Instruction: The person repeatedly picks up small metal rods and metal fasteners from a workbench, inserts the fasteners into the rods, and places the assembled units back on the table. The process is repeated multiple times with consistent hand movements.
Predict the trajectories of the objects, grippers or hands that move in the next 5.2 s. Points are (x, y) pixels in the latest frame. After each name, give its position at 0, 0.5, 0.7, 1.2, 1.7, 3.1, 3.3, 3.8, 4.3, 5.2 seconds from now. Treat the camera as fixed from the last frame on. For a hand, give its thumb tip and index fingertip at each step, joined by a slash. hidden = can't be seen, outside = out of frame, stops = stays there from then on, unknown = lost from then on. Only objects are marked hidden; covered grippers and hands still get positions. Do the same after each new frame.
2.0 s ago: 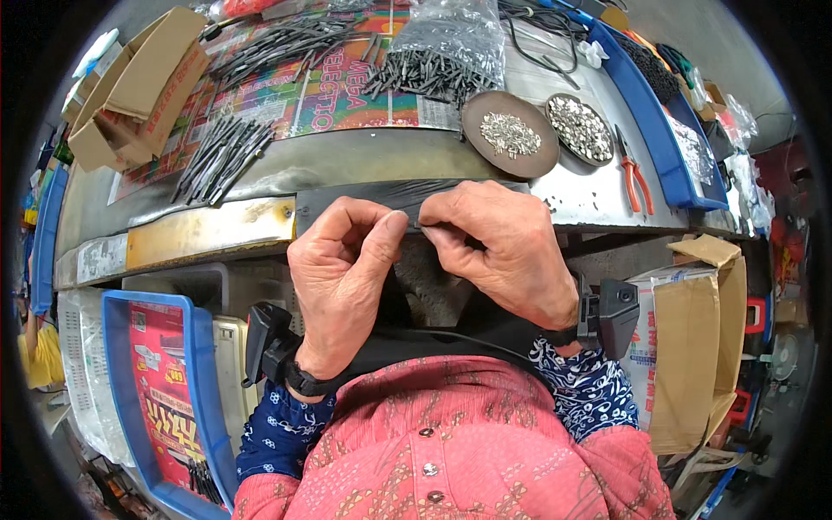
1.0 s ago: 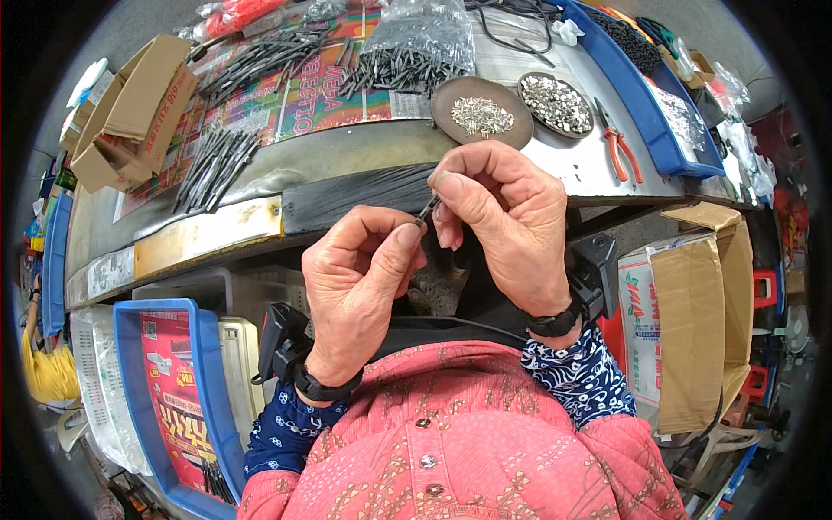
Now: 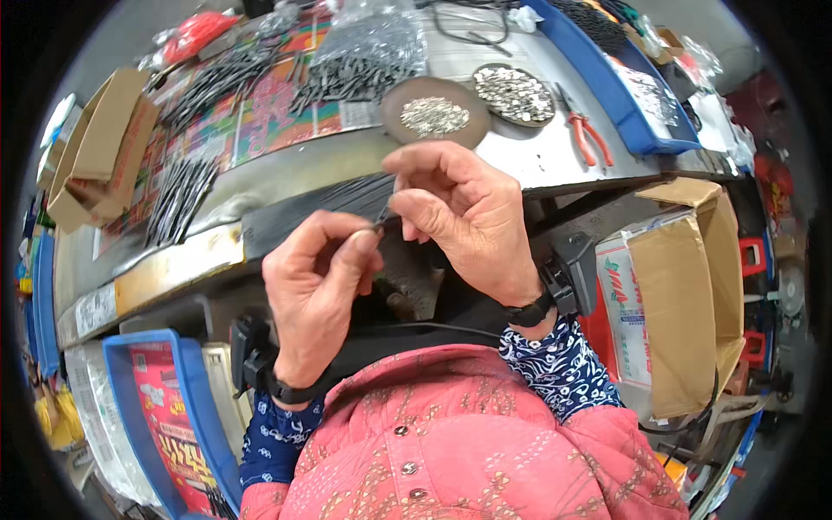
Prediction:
orange-handled pliers: (580, 126) (577, 120) (575, 120) (534, 102) (393, 164) (576, 123) stops
long black rod: (377, 227) (335, 183) (343, 181) (358, 180) (362, 181) (363, 205) (373, 205) (379, 206) (392, 212) (385, 231)
short black rod tip: (385, 213) (337, 166) (344, 165) (364, 166) (367, 171) (372, 188) (382, 190) (390, 185) (403, 184) (396, 204)
small silver fastener: hidden hidden hidden hidden hidden hidden hidden hidden (432, 200) (392, 229)
left hand: (368, 235)/(372, 238) (334, 190)/(340, 180) (340, 189)/(345, 178) (353, 187)/(356, 181) (357, 188)/(360, 180) (362, 211)/(364, 206) (368, 212)/(368, 202) (374, 220)/(376, 198) (383, 223)/(388, 203) (376, 243)/(381, 222)
right hand: (399, 192)/(399, 169) (569, 129)/(594, 115) (568, 131)/(589, 115) (550, 141)/(566, 108) (405, 184)/(411, 167) (571, 131)/(587, 123) (527, 136)/(537, 115) (526, 126)/(528, 121) (445, 205)/(443, 195) (392, 239)/(408, 206)

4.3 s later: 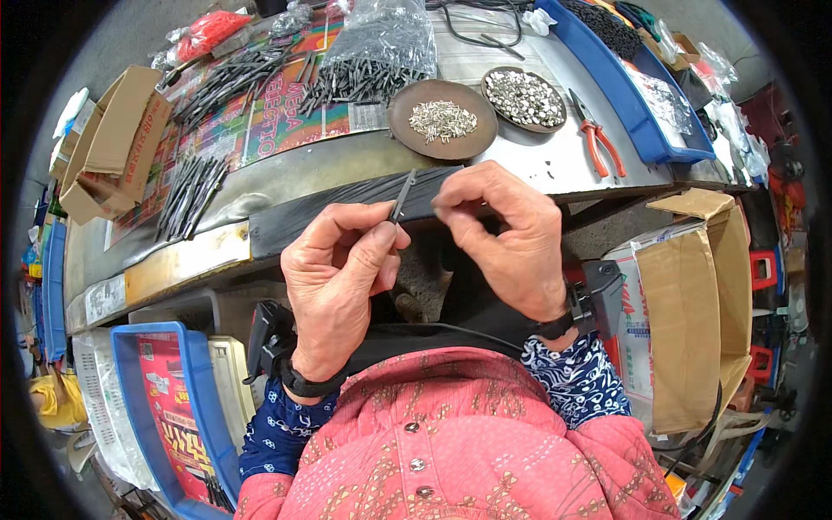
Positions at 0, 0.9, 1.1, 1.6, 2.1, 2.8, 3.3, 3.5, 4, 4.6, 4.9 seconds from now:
long black rod: (394, 217) (386, 236) (387, 240) (379, 231) (380, 229) (370, 234) (362, 231) (362, 223) (365, 220) (364, 217) (300, 236)
short black rod tip: (406, 190) (398, 210) (405, 215) (390, 207) (390, 204) (379, 209) (368, 208) (368, 207) (371, 205) (370, 202) (311, 221)
small silver fastener: (435, 205) (393, 235) (392, 243) (386, 233) (387, 229) (376, 231) (367, 232) hidden hidden hidden hidden
left hand: (384, 228)/(391, 208) (377, 248)/(383, 227) (378, 250)/(383, 235) (377, 246)/(381, 227) (373, 247)/(376, 230) (364, 247)/(367, 232) (354, 250)/(355, 231) (354, 251)/(355, 239) (356, 250)/(358, 234) (351, 247)/(351, 231) (289, 248)/(288, 239)
right hand: (448, 211)/(446, 201) (393, 244)/(410, 212) (396, 239)/(424, 200) (395, 237)/(397, 223) (386, 239)/(398, 226) (367, 204)/(410, 129) (345, 252)/(381, 203) (350, 237)/(375, 234) (359, 231)/(379, 229) (351, 224)/(377, 223) (371, 199)/(397, 204)

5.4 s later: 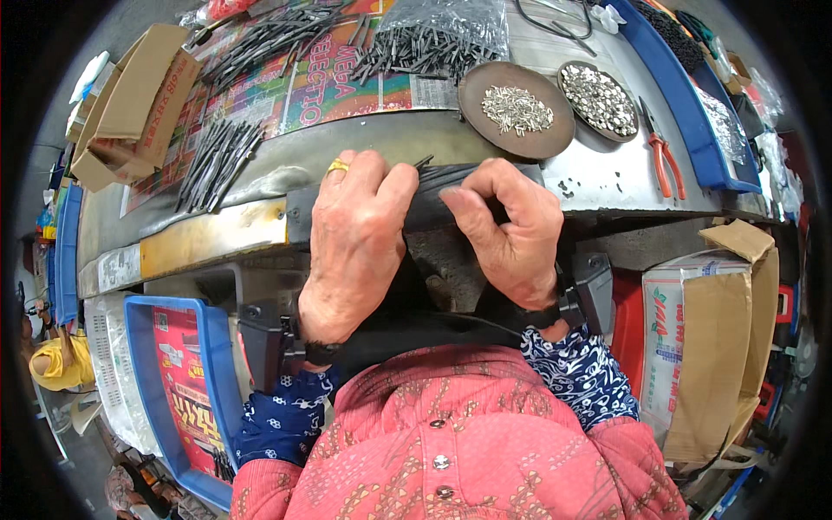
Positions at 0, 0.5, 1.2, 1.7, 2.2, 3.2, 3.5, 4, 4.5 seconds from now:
long black rod: (417, 166) (399, 218) (412, 220) (256, 170) (253, 153) hidden hidden hidden hidden
short black rod tip: (426, 160) (415, 194) (421, 203) (266, 152) hidden hidden hidden hidden hidden
left hand: (386, 200)/(400, 190) (392, 225)/(389, 216) (396, 255)/(393, 242) (249, 182)/(250, 175) (243, 162)/(241, 158) (287, 137)/(281, 133) (292, 121)/(283, 118) (296, 49)/(289, 49) (307, 47)/(297, 49)
right hand: (443, 193)/(463, 196) (415, 243)/(434, 228) (394, 236)/(418, 235) (442, 213)/(460, 211) (525, 163)/(541, 156) (520, 158)/(532, 137) (525, 158)/(524, 145) (527, 151)/(535, 145) (529, 154)/(546, 152)

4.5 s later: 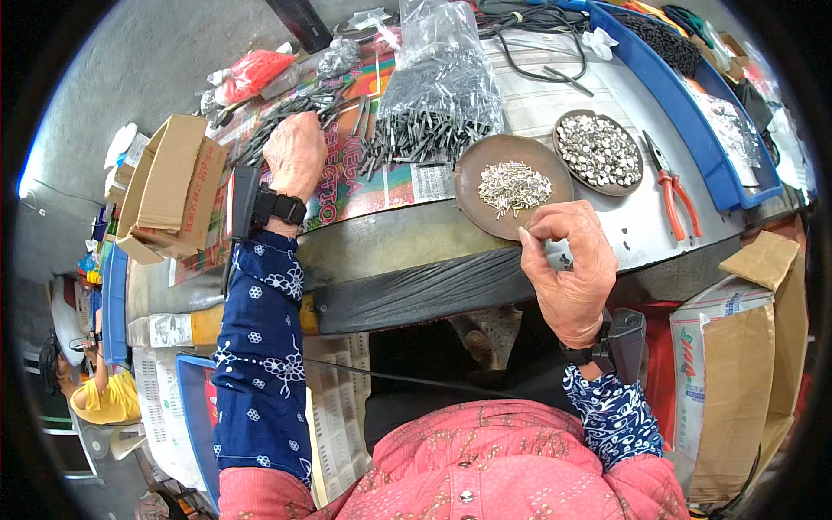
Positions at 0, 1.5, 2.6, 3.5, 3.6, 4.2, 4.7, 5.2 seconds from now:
long black rod: hidden (433, 320) (439, 320) (455, 325) (455, 330) (418, 308) (381, 299) hidden
small silver pin: (524, 227) (437, 307) (438, 320) (454, 313) hidden hidden hidden hidden
left hand: (320, 131)/(312, 133) (441, 316)/(430, 299) (443, 333)/(432, 316) (450, 343)/(447, 324) (457, 346)/(449, 327) (415, 317)/(414, 314) (378, 307)/(378, 307) (382, 318)/(376, 326)
right hand: (527, 232)/(540, 232) (475, 311)/(453, 308) (451, 318)/(454, 306) (459, 318)/(457, 294) (459, 323)/(456, 310) (442, 279)/(444, 267) (445, 155)/(443, 152) (441, 169)/(439, 163)

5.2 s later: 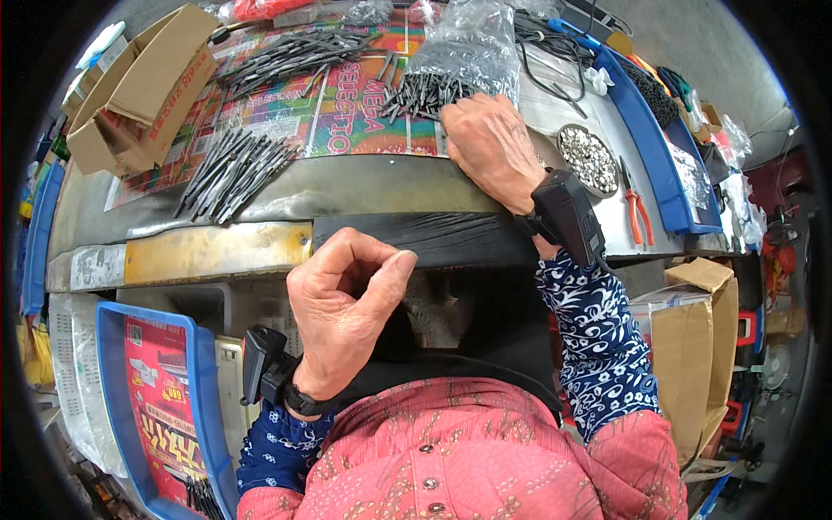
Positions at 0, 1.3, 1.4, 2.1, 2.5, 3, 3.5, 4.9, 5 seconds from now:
long black rod: hidden (463, 272) (461, 272) (466, 278) (465, 286) (463, 288) (472, 280) (481, 214) (481, 215)
short black rod tip: hidden (468, 282) (467, 283) (479, 283) (478, 276) (475, 279) (481, 273) (491, 202) (490, 204)
left hand: (408, 255)/(395, 265) (455, 273)/(453, 277) (454, 274)/(452, 277) (461, 283)/(463, 284) (460, 294)/(463, 293) (461, 294)/(459, 294) (469, 284)/(468, 289) (482, 220)/(480, 215) (480, 222)/(478, 217)
right hand: (456, 136)/(455, 131) (465, 292)/(479, 252) (464, 291)/(478, 253) (497, 267)/(484, 257) (492, 254)/(481, 248) (481, 254)/(473, 250) (485, 258)/(476, 249) (643, 209)/(654, 201) (636, 221)/(653, 209)

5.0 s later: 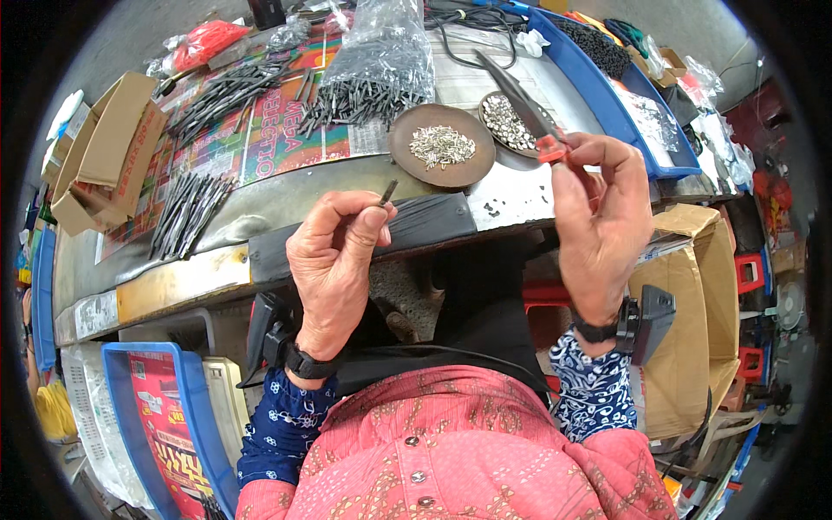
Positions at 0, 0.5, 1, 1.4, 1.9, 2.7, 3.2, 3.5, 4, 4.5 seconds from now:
orange-handled pliers: (547, 143) (429, 206) (425, 199) (584, 147) (580, 149) (586, 153) stops
long black rod: (382, 204) (383, 205) (384, 207) (369, 208) (382, 233) (393, 241) (406, 245) (411, 251) (399, 259) (395, 264)
short black rod tip: (389, 191) (392, 193) (392, 197) (375, 196) (391, 218) (406, 222) (417, 220) (421, 226) (411, 232) (406, 238)
small silver fastener: hidden hidden hidden hidden hidden hidden (506, 168) (416, 253) (405, 263) (400, 263)
left hand: (381, 211)/(382, 207) (380, 212)/(381, 208) (386, 216)/(384, 216) (367, 214)/(372, 212) (379, 239)/(381, 235) (390, 248)/(390, 226) (398, 255)/(400, 236) (402, 263)/(406, 246) (391, 273)/(397, 251) (387, 274)/(391, 256)
right hand: (555, 171)/(576, 152) (447, 199)/(454, 173) (456, 218)/(450, 202) (576, 163)/(587, 167) (573, 157)/(591, 156) (524, 160)/(526, 145) (514, 171)/(512, 165) (430, 257)/(433, 244) (414, 263)/(415, 251) (399, 267)/(414, 239)

